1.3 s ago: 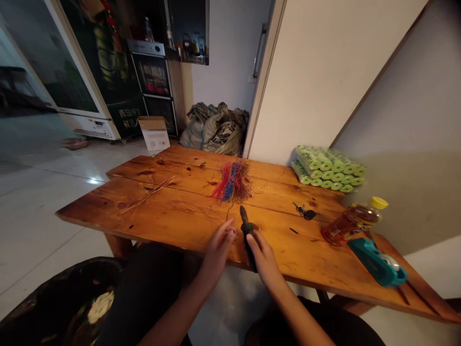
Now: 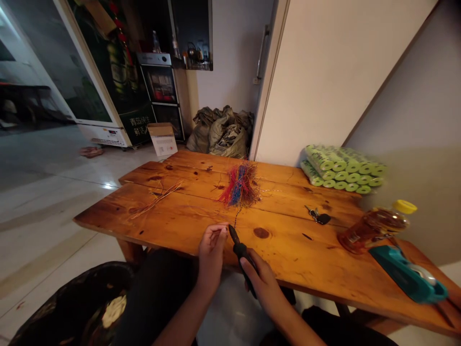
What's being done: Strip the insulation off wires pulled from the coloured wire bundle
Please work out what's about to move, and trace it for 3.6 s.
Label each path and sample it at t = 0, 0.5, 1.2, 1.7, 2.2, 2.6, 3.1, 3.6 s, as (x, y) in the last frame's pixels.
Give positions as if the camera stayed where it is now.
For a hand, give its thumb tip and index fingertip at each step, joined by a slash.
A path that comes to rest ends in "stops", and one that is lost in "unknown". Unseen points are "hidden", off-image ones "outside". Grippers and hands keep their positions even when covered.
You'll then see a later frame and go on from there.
dark green-handled cutting pliers: (240, 250) (241, 250) (242, 249) (278, 229) (290, 223) (240, 249) (240, 249) (247, 241)
thin copper wire strands: (227, 227) (227, 230) (225, 232) (225, 231) (226, 228) (226, 226) (224, 227) (220, 221)
left hand: (225, 229)/(225, 228) (226, 230)/(223, 246) (223, 230)/(217, 245) (226, 226)/(237, 231) (236, 250)/(244, 254) (221, 228)/(226, 221) (218, 228)/(221, 226) (218, 216)/(214, 235)
right hand: (241, 256)/(237, 257) (243, 262)/(239, 249) (247, 255)/(241, 258) (280, 231)/(271, 233) (293, 228)/(284, 231) (242, 258)/(238, 253) (241, 255)/(237, 255) (250, 250)/(249, 242)

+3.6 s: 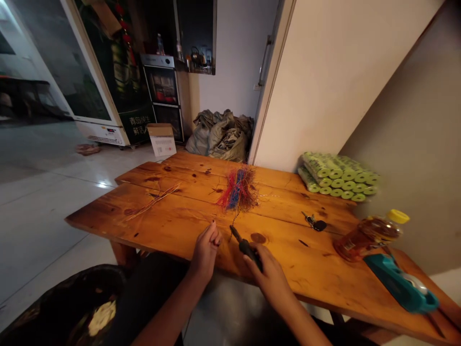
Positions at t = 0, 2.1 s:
thin copper wire strands: (218, 226) (235, 239)
right hand: (247, 257)/(246, 249) (236, 241)/(235, 233)

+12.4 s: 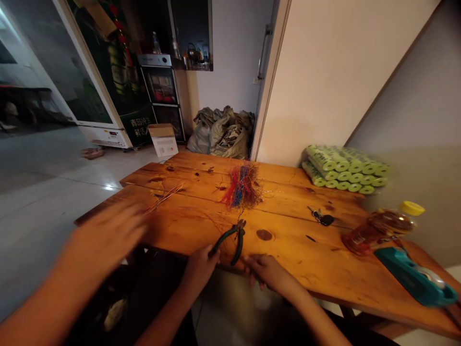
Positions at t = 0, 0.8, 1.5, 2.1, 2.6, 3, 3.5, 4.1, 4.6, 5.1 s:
dark green-handled cutting pliers: (234, 238) (272, 235) stops
thin copper wire strands: (244, 261) (291, 247) (286, 253) (252, 268) (276, 249) (286, 242) (248, 261) (295, 230) (284, 224) (285, 224)
left hand: (220, 244)/(221, 249) (230, 257)/(231, 264) (254, 296)/(255, 305) (251, 283)/(254, 291) (240, 262)/(238, 271) (248, 270)/(248, 281) (246, 258)/(247, 265) (207, 220)/(209, 217) (208, 215)/(209, 217) unknown
right hand: (246, 256)/(250, 277) (289, 243)/(291, 250) (292, 233)/(291, 249) (258, 263)/(249, 268) (282, 241)/(276, 245) (298, 236)/(293, 236) (257, 250)/(251, 257) (298, 223)/(298, 229) (287, 218)/(285, 225) (290, 217)/(287, 225)

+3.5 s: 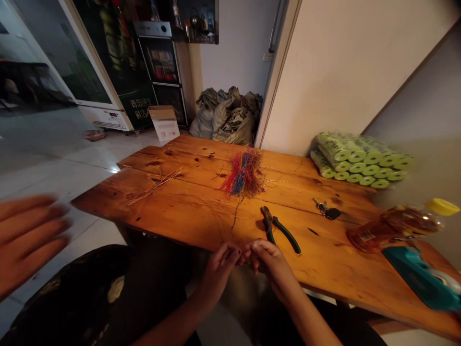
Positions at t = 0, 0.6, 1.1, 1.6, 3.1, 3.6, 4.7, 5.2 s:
thin copper wire strands: (243, 253) (297, 222) (285, 216) (287, 215) (250, 231) (261, 229) (254, 225) (260, 233)
left hand: (241, 250)/(242, 257) (202, 207)/(205, 204) (204, 201)/(206, 204) unknown
right hand: (253, 242)/(246, 249) (302, 215)/(301, 222) (289, 209)/(286, 217) (292, 209)/(289, 217) (252, 232)/(241, 238) (263, 222)/(254, 227) (269, 217)/(260, 218) (269, 216)/(265, 228)

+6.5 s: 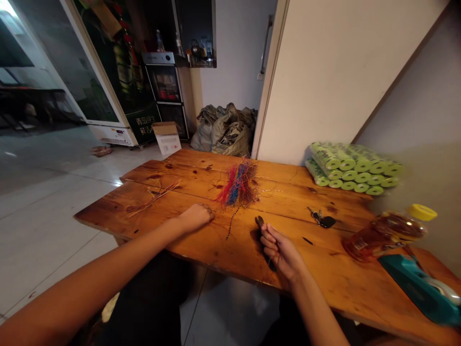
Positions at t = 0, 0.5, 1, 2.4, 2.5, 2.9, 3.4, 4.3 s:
thin copper wire strands: (267, 237) (267, 235) (267, 236) (237, 239) (239, 239) (242, 232) (237, 239) (230, 225)
right hand: (267, 226)/(266, 231) (268, 225)/(267, 230) (269, 225)/(267, 231) (248, 226)/(239, 227) (245, 227)/(235, 226) (245, 223)/(232, 219) (237, 226)/(230, 238) (234, 230)/(230, 245)

